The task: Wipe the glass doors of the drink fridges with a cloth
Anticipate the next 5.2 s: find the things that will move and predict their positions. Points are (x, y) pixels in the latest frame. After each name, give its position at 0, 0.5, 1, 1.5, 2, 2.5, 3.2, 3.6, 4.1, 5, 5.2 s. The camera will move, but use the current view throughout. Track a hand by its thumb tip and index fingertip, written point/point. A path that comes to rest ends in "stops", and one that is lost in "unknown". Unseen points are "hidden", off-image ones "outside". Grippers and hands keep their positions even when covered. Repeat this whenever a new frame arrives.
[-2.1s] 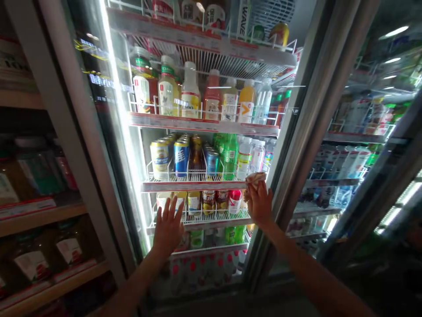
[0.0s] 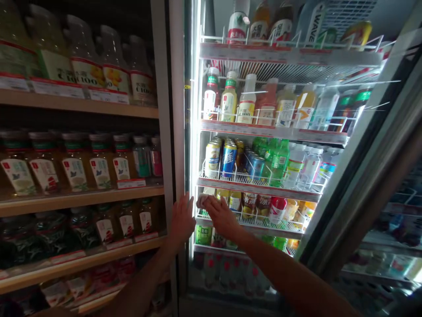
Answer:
crumpled beige cloth: (204, 202) (215, 207) (256, 175) (313, 190) (335, 192) (328, 157) (324, 130) (362, 91) (388, 60) (319, 71) (303, 74)
left hand: (188, 216)/(193, 197) (191, 215)/(196, 197) (215, 207)/(220, 191) (256, 205)/(264, 189) (272, 202)/(278, 186) (274, 186)/(283, 170) (258, 151)/(260, 133) (259, 140)/(262, 122) (264, 122)/(266, 103) (247, 96)/(243, 75) (238, 98)/(234, 79)
right hand: (215, 211)/(204, 198) (225, 215)/(214, 203) (256, 201)/(250, 187) (306, 204)/(305, 189) (326, 201)/(327, 187) (319, 181)/(315, 167) (316, 143)/(315, 129) (334, 113)/(336, 99) (349, 85)/(357, 69) unknown

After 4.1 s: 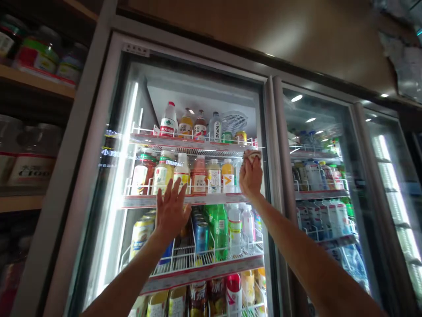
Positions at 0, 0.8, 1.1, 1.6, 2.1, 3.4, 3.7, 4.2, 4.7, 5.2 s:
crumpled beige cloth: (252, 158) (220, 162) (210, 163) (232, 163) (262, 165) (147, 153) (124, 184) (118, 168) (157, 166) (173, 175)
left hand: (188, 201)/(187, 184) (168, 180)/(164, 164) (160, 182)/(156, 167) (152, 185)/(150, 167) (154, 186)/(150, 168) (114, 206)/(107, 184) (116, 202)/(118, 180) (139, 177)/(125, 160) (176, 175)/(167, 158) (187, 185)/(185, 170)

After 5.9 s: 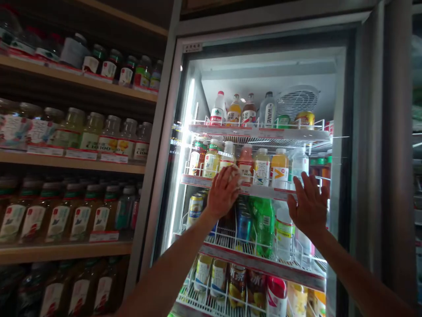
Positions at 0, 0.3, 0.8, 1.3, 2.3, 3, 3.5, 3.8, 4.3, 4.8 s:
crumpled beige cloth: (233, 174) (228, 179) (245, 191) (237, 194) (222, 217) (207, 186) (248, 185) (246, 165) (233, 147) (210, 176)
left hand: (236, 188)/(237, 173) (233, 191)/(231, 176) (245, 203)/(247, 188) (238, 206)/(240, 192) (219, 229)/(227, 217) (218, 200)/(216, 184) (252, 201)/(255, 186) (259, 184)/(259, 167) (251, 158)/(246, 143) (226, 188)/(221, 173)
right hand: (288, 194)/(294, 176) (275, 200)/(280, 181) (269, 202)/(271, 184) (266, 207)/(269, 189) (265, 214)/(268, 196) (287, 218)/(292, 200) (288, 219)/(294, 202) (305, 212)/(320, 196) (311, 204)/(323, 186) (295, 203)/(306, 185)

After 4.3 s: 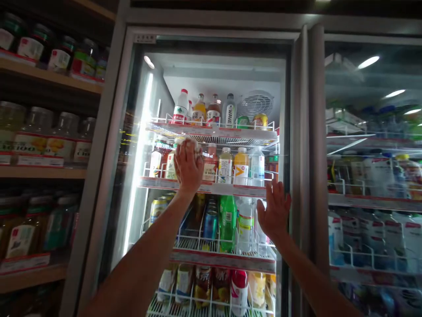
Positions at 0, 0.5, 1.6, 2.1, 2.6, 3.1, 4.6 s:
crumpled beige cloth: (187, 147) (162, 178) (158, 244) (161, 252) (159, 214) (149, 191) (170, 208)
left hand: (206, 158)/(201, 143) (181, 190)/(174, 174) (155, 255)/(158, 240) (157, 258)/(163, 243) (162, 224)/(163, 208) (162, 207)/(158, 189) (173, 222)/(173, 205)
right hand: (260, 199)/(267, 182) (246, 199)/(254, 181) (213, 229)/(213, 211) (214, 229)/(214, 212) (216, 230)/(214, 212) (216, 230)/(214, 213) (221, 233)/(215, 215)

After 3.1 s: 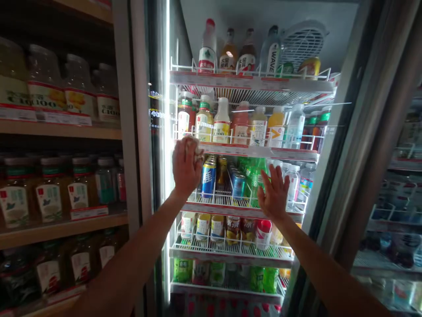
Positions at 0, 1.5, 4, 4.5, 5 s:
crumpled beige cloth: (193, 149) (216, 166) hidden hidden (301, 191)
left hand: (206, 165)/(203, 147) (219, 179)/(221, 163) (205, 168)/(198, 149) (206, 167)/(198, 149) (209, 188)/(207, 171)

